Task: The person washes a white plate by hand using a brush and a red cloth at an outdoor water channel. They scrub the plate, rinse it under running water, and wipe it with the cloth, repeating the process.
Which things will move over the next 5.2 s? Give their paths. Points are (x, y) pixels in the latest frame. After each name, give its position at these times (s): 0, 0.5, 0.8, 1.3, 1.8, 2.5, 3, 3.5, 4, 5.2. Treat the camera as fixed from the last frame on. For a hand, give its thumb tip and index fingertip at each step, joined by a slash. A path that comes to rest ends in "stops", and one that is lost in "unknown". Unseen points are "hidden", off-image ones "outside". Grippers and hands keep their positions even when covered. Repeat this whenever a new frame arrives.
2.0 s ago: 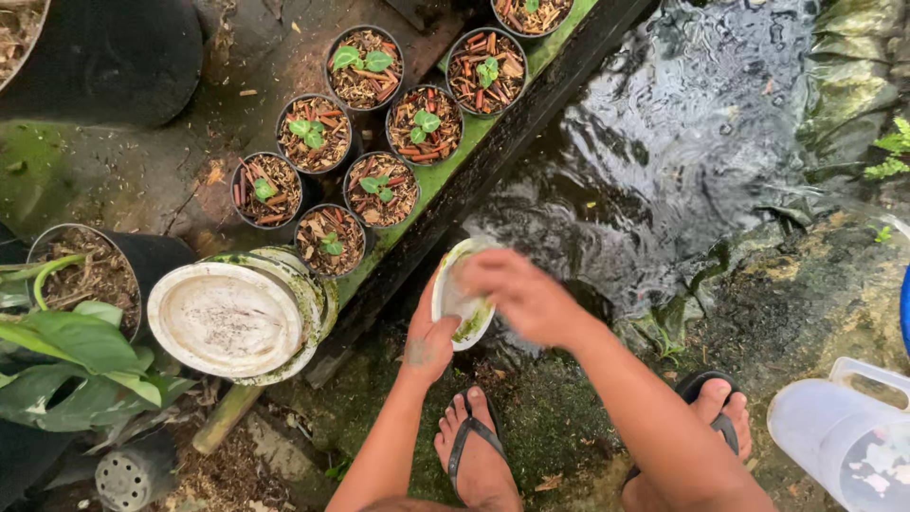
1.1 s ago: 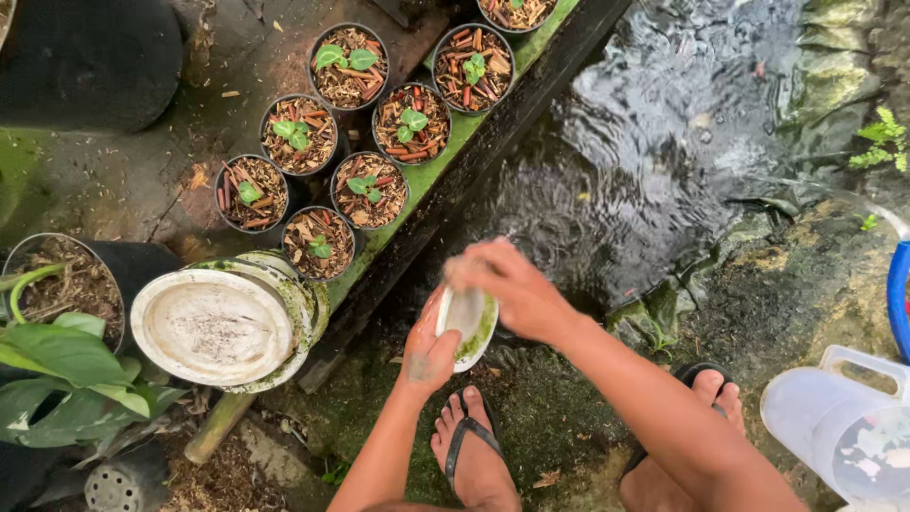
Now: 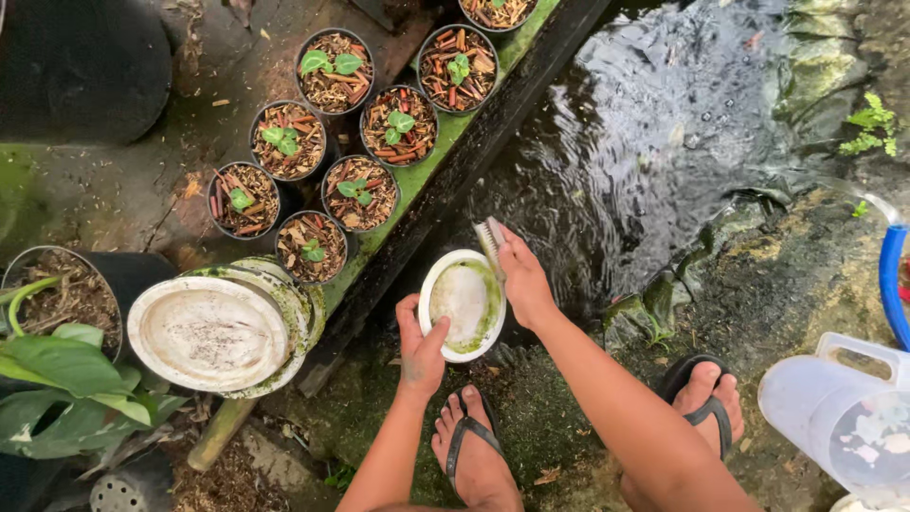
small round white plate: (462, 306) (442, 301) (442, 296) (452, 311) (457, 301) (432, 288) (428, 284) (443, 301) (432, 288) (466, 209)
wooden scrub brush: (491, 245) (572, 259) (447, 258) (448, 283) (433, 315) (605, 252) (452, 223) (536, 285) outside (906, 304)
red cloth: (904, 280) (904, 280) (904, 280) (904, 280) (904, 280) (904, 280) (904, 280) (904, 280) (904, 280) outside
left hand: (444, 320)/(429, 294) (434, 319)/(419, 270) (435, 313)/(431, 263) (433, 330)/(437, 275) (439, 319)/(437, 271) (403, 310)/(388, 273) (408, 319)/(390, 266) (414, 326)/(403, 286) (351, 278)/(410, 242) (387, 214)/(431, 149)
right hand: (506, 244)/(496, 226) (576, 261)/(577, 242) (482, 287)/(458, 268) (486, 288)/(443, 285) (468, 301)/(437, 308) (591, 249)/(598, 235) (471, 253)/(458, 218) (577, 304)/(539, 285) outside outside

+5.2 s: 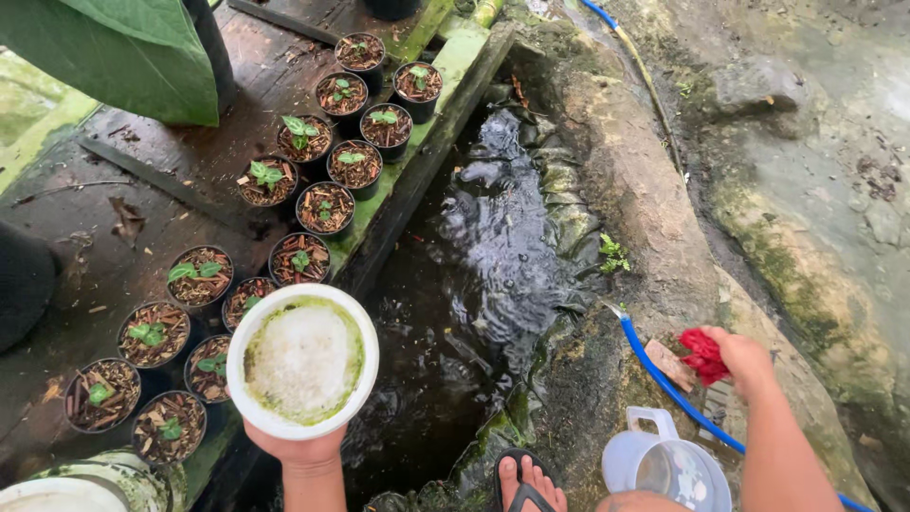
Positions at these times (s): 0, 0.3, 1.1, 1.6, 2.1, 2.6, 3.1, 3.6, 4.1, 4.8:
small round white plate: (303, 361) (302, 382) (336, 436) (358, 415) (389, 379) (411, 382) (414, 381) stops
red cloth: (702, 356) (718, 275) (495, 356) (379, 384) (373, 393) (391, 374) (393, 390) (406, 352) (407, 356) (391, 393)
left hand: (230, 377)/(269, 322) (232, 398)/(269, 346) (299, 443)/(321, 413) (318, 421)/(342, 390) (339, 379)/(372, 352) (367, 373)/(391, 352) (373, 369)/(399, 351) stops
right hand: (706, 325)/(702, 339) (710, 260)/(719, 250) (472, 329)/(471, 324) (375, 396)/(356, 377) (375, 407)/(359, 383) (383, 384)/(377, 364) (381, 395)/(374, 380) (389, 365)/(391, 351) (388, 363)/(389, 351) (384, 397)/(378, 388)

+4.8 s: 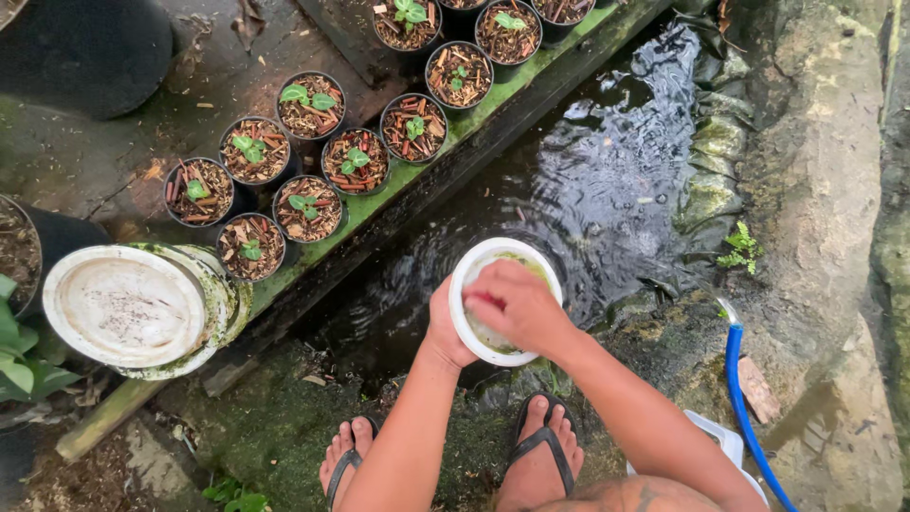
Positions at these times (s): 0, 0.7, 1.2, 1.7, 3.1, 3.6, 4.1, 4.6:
red cloth: (479, 299) (483, 294) (486, 291) (486, 295) (476, 283) (476, 286) (487, 277) (477, 271)
right hand: (477, 302)/(474, 290) (472, 317)/(467, 306) (475, 301)/(477, 291) (475, 306)/(485, 279) (482, 308)/(463, 293) (481, 313)/(466, 299) (484, 305)/(469, 288) (484, 287)/(478, 265)

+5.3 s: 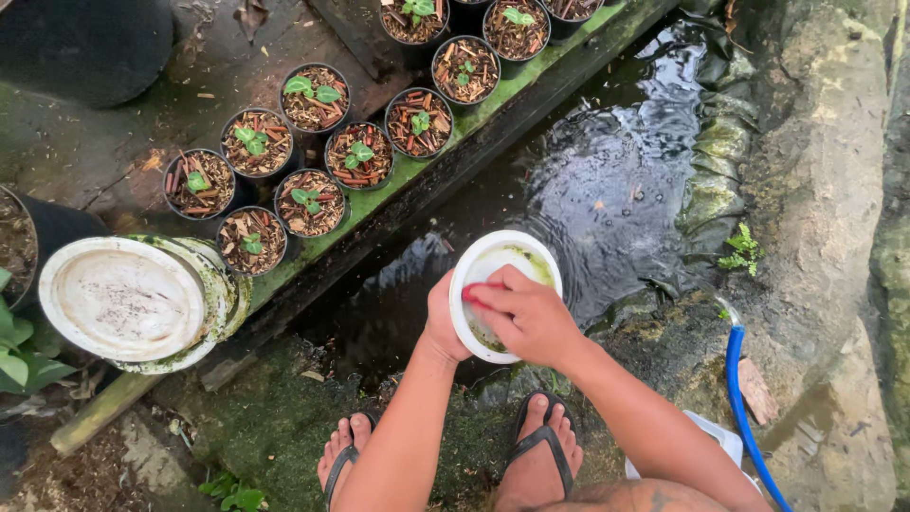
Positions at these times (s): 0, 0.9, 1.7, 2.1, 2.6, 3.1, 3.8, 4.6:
red cloth: (478, 294) (508, 256) (483, 290) (485, 282) (489, 272) (509, 247) (481, 277) (496, 259)
left hand: (466, 268)/(499, 264) (474, 268)/(502, 253) (455, 276)/(486, 235) (461, 275)/(499, 264) (460, 278)/(497, 268) (455, 272)/(485, 249) (465, 270)/(495, 247) (462, 274)/(495, 260)
right hand: (483, 307)/(472, 289) (507, 275)/(500, 257) (488, 309)/(475, 294) (497, 299)/(485, 284) (491, 287)/(486, 269) (506, 269)/(500, 249) (492, 290)/(481, 270) (495, 287)/(485, 267)

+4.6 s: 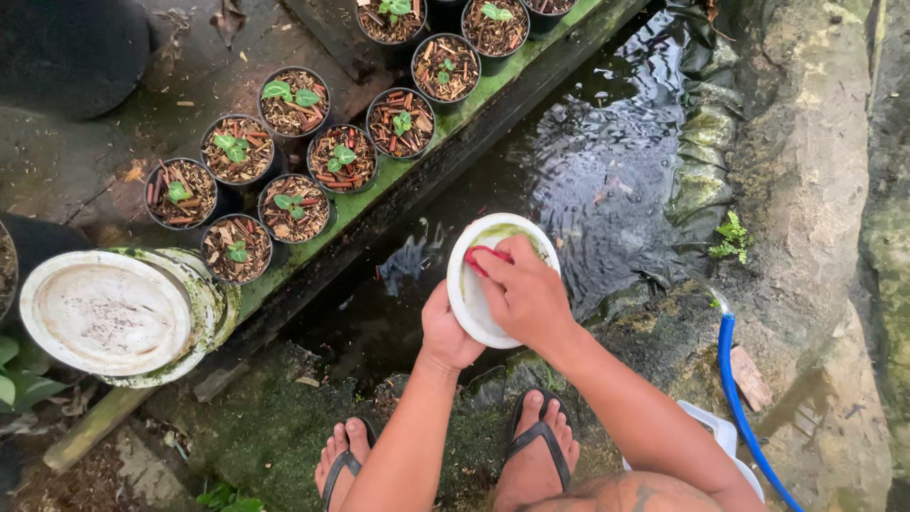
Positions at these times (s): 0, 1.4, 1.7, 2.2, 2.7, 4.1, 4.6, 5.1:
small round white plate: (502, 280) (487, 285) (481, 290) (482, 297) (483, 300) (471, 302) (485, 308) (471, 301)
red cloth: (483, 257) (488, 248) (481, 253) (465, 281) (468, 272) (506, 294) (514, 266) (485, 313)
right hand: (484, 286)/(472, 266) (484, 275)/(470, 258) (479, 285)/(466, 269) (481, 292)/(463, 280) (480, 290)/(460, 276) (530, 302)/(499, 294) (520, 295)/(500, 284) (497, 324)/(481, 315)

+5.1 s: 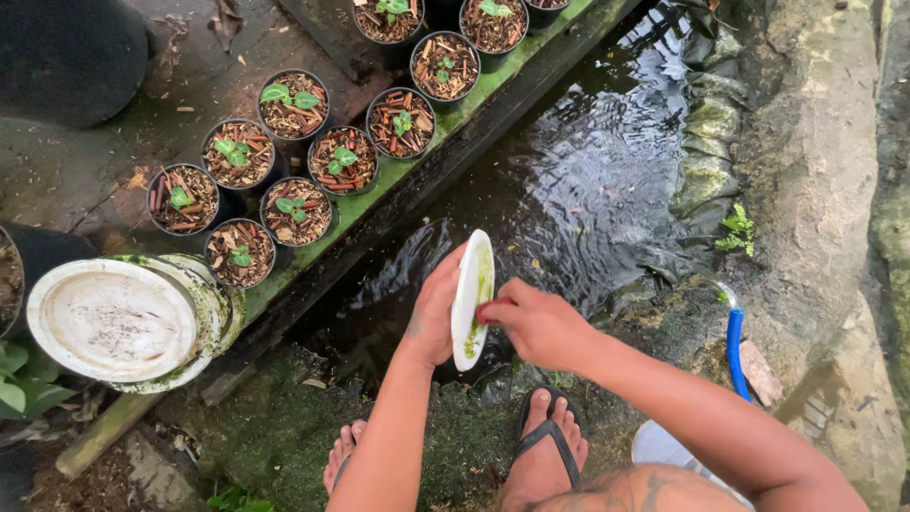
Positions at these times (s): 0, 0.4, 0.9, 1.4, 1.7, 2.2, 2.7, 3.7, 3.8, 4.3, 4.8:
small round white plate: (473, 300) (395, 304) (396, 332) (391, 316) (391, 303) (398, 289) (409, 295) (431, 308) (437, 313) (439, 305) (419, 296)
red cloth: (488, 311) (558, 267) (453, 295) (408, 301) (410, 327) (428, 304) (433, 281) (443, 328) (448, 306) (449, 335) (497, 265)
left hand: (456, 268)/(478, 249) (347, 293)/(388, 272) (361, 315)/(392, 301) (353, 306)/(383, 287) (348, 302)/(379, 279) (369, 281)/(388, 243) (373, 286)/(400, 255) (413, 277)/(433, 266) (420, 280)/(442, 273) (410, 278)/(438, 272) (368, 306)/(405, 272)
right hand: (500, 322)/(484, 314) (541, 252)/(538, 251) (453, 282)/(447, 285) (418, 314)/(403, 303) (418, 339)/(420, 324) (424, 325)/(426, 313) (440, 305)/(438, 288) (457, 327)/(443, 319) (458, 316)/(447, 307) (453, 349)/(445, 336) (472, 272)/(480, 261)

